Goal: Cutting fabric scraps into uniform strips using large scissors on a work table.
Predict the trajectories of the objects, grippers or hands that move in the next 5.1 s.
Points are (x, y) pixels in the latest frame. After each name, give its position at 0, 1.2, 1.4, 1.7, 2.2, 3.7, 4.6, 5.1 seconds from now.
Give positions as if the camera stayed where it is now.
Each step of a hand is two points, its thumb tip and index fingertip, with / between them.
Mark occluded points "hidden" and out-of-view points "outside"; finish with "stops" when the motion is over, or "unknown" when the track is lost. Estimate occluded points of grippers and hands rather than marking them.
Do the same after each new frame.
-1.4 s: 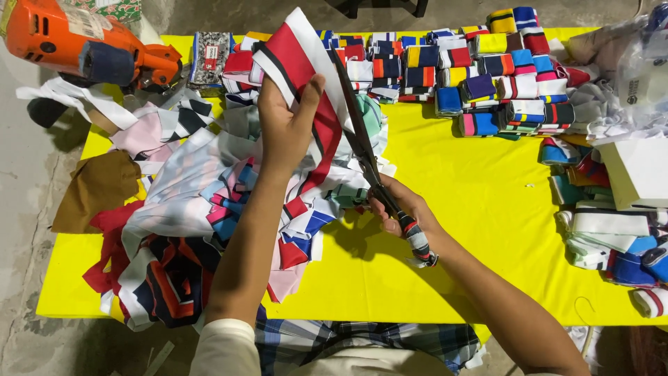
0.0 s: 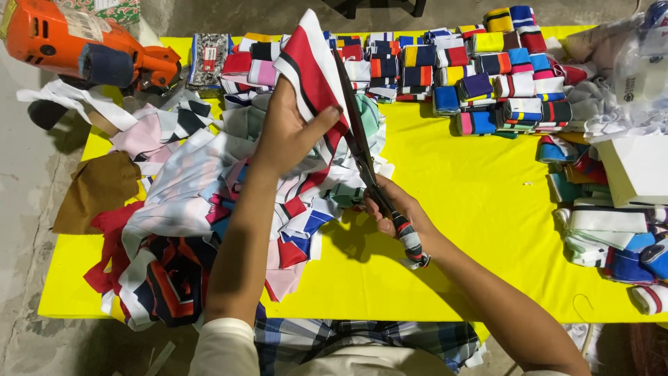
left hand: (338, 108)/(318, 62) (331, 125)/(309, 67) (332, 124)/(310, 66) (326, 127)/(308, 72) (326, 127)/(308, 71) (331, 124)/(309, 70) (327, 128)/(306, 64) (331, 128)/(313, 65)

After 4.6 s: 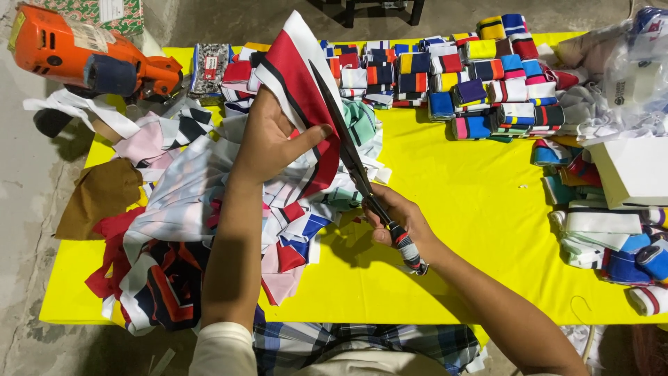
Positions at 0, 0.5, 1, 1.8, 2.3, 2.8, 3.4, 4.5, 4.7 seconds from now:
left hand: (324, 133)/(304, 72) (329, 133)/(310, 73) (329, 133)/(312, 77) (324, 136)/(305, 73) (326, 138)/(310, 79) (326, 137)/(311, 78) (324, 137)/(312, 84) (332, 141)/(327, 102) (334, 139)/(335, 85)

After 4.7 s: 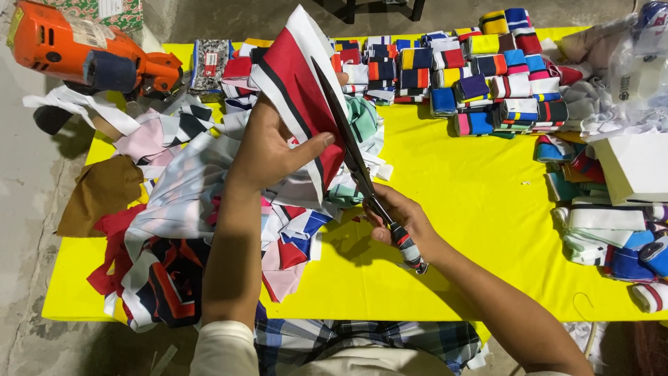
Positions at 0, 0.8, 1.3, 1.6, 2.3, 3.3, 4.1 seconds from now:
large scissors with fabric-wrapped handle: (363, 182) (362, 181) (379, 178) (393, 211) (396, 219) stops
red, white and black striped fabric strip: (304, 92) (303, 92) (285, 86) (248, 96) (369, 148) (357, 156) (381, 160)
left hand: (335, 136)/(336, 81) (334, 137)/(340, 86) (306, 126)/(289, 68) (266, 78)/(236, 32) (361, 183)/(375, 163) (370, 185)/(375, 145) (375, 157)/(373, 174)
right hand: (370, 232)/(359, 191) (369, 230)/(358, 191) (396, 233)/(382, 180) (423, 249)/(414, 197) (379, 180)/(365, 152) (358, 217)/(347, 194) (398, 131)/(384, 158)

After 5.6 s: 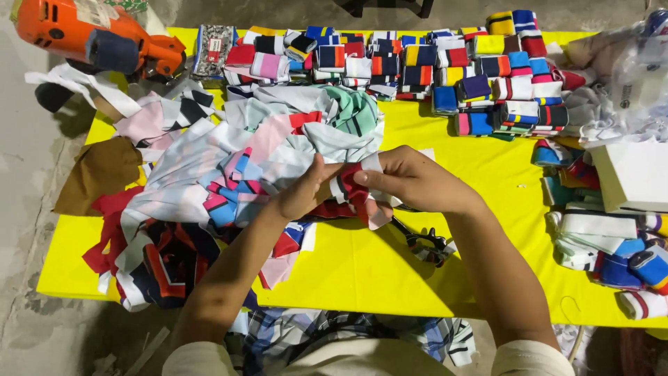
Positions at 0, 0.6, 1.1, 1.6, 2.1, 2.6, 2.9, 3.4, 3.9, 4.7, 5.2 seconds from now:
large scissors with fabric-wrapped handle: (395, 221) (395, 221) (395, 221) (395, 221) (395, 221) (390, 200) (399, 193) (371, 162) (371, 167) (400, 167) (384, 189)
red, white and black striped fabric strip: (357, 186) (362, 164) (329, 171) (332, 173) (334, 173) (331, 172) (332, 169) (317, 144) (315, 139) (304, 127) (290, 115)
left hand: (321, 153)/(380, 171) (327, 121)/(383, 144) (303, 118)/(310, 128) (299, 118)/(308, 128) (302, 119)/(301, 122) (298, 120)/(303, 125) (293, 116)/(305, 114) (277, 112)/(280, 108) (334, 163)/(327, 133) (298, 124)/(299, 129) (293, 113)/(295, 80)
right hand: (361, 174)/(351, 193) (371, 158)/(350, 168) (377, 155)/(372, 149) (417, 230)/(406, 203) (437, 245)/(403, 204) (444, 227)/(409, 195) (454, 236)/(419, 188) (474, 217)/(421, 199) (442, 207)/(405, 203) (458, 198)/(421, 174) (462, 225)/(410, 196)

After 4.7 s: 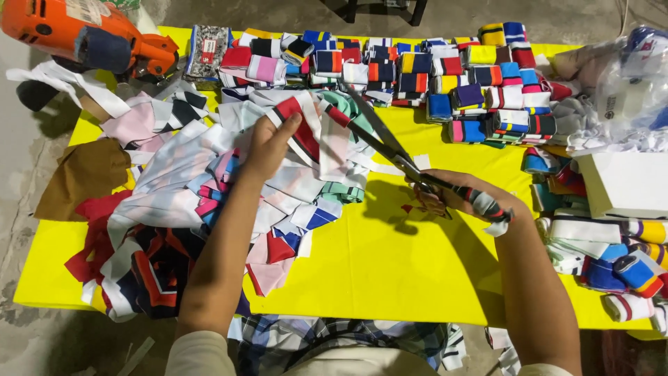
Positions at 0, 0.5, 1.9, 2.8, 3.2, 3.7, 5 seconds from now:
large scissors with fabric-wrapped handle: (412, 170) (404, 186) (400, 177) (384, 178) (382, 172) (373, 179) (382, 174)
red, white and black striped fabric strip: (303, 127) (292, 114) (295, 113) (309, 114) (328, 105) (325, 108) (349, 126)
left hand: (297, 124)/(297, 130) (296, 113)/(298, 79) (292, 89)/(294, 60) (309, 85)/(314, 76) (322, 132)/(322, 111) (329, 94)/(325, 89) (329, 104)/(332, 114)
right hand: (457, 202)/(420, 177) (465, 229)/(411, 199) (453, 225)/(402, 198) (407, 232)/(384, 178) (396, 230)/(378, 179) (382, 233)/(368, 192) (387, 219)/(374, 182)

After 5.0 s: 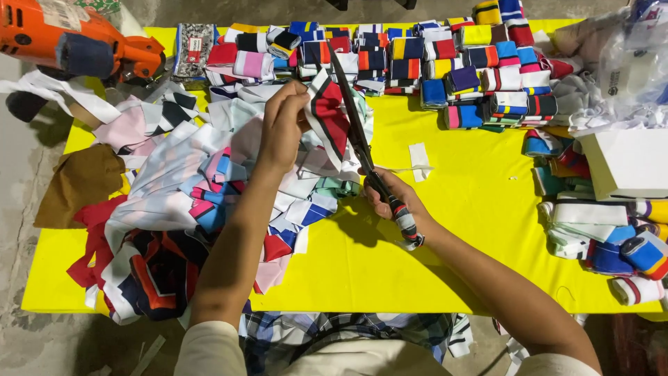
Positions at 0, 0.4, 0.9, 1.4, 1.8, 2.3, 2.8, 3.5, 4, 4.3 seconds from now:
large scissors with fabric-wrapped handle: (366, 163) (360, 171) (361, 164) (357, 166) (356, 165) (355, 166) (353, 167) (357, 169) stops
red, white and black striped fabric strip: (329, 115) (323, 133) (314, 97) (309, 100) (306, 95) (306, 98) (306, 101) (315, 103) stops
left hand: (306, 93)/(311, 103) (317, 101)/(302, 134) (278, 69)/(281, 57) (287, 68)/(286, 60) (277, 68)/(273, 66) (279, 74)/(282, 74) (267, 73)/(262, 56) (286, 76)/(275, 56) (283, 75)/(279, 60) (289, 77)/(285, 59)
right hand: (373, 209)/(360, 172) (364, 215)/(354, 176) (371, 209)/(356, 175) (364, 210)/(353, 178) (363, 210)/(351, 178) (361, 212)/(351, 179) (358, 209)/(352, 182) (366, 216)/(353, 186) (359, 212)/(355, 190) (364, 218)/(355, 187)

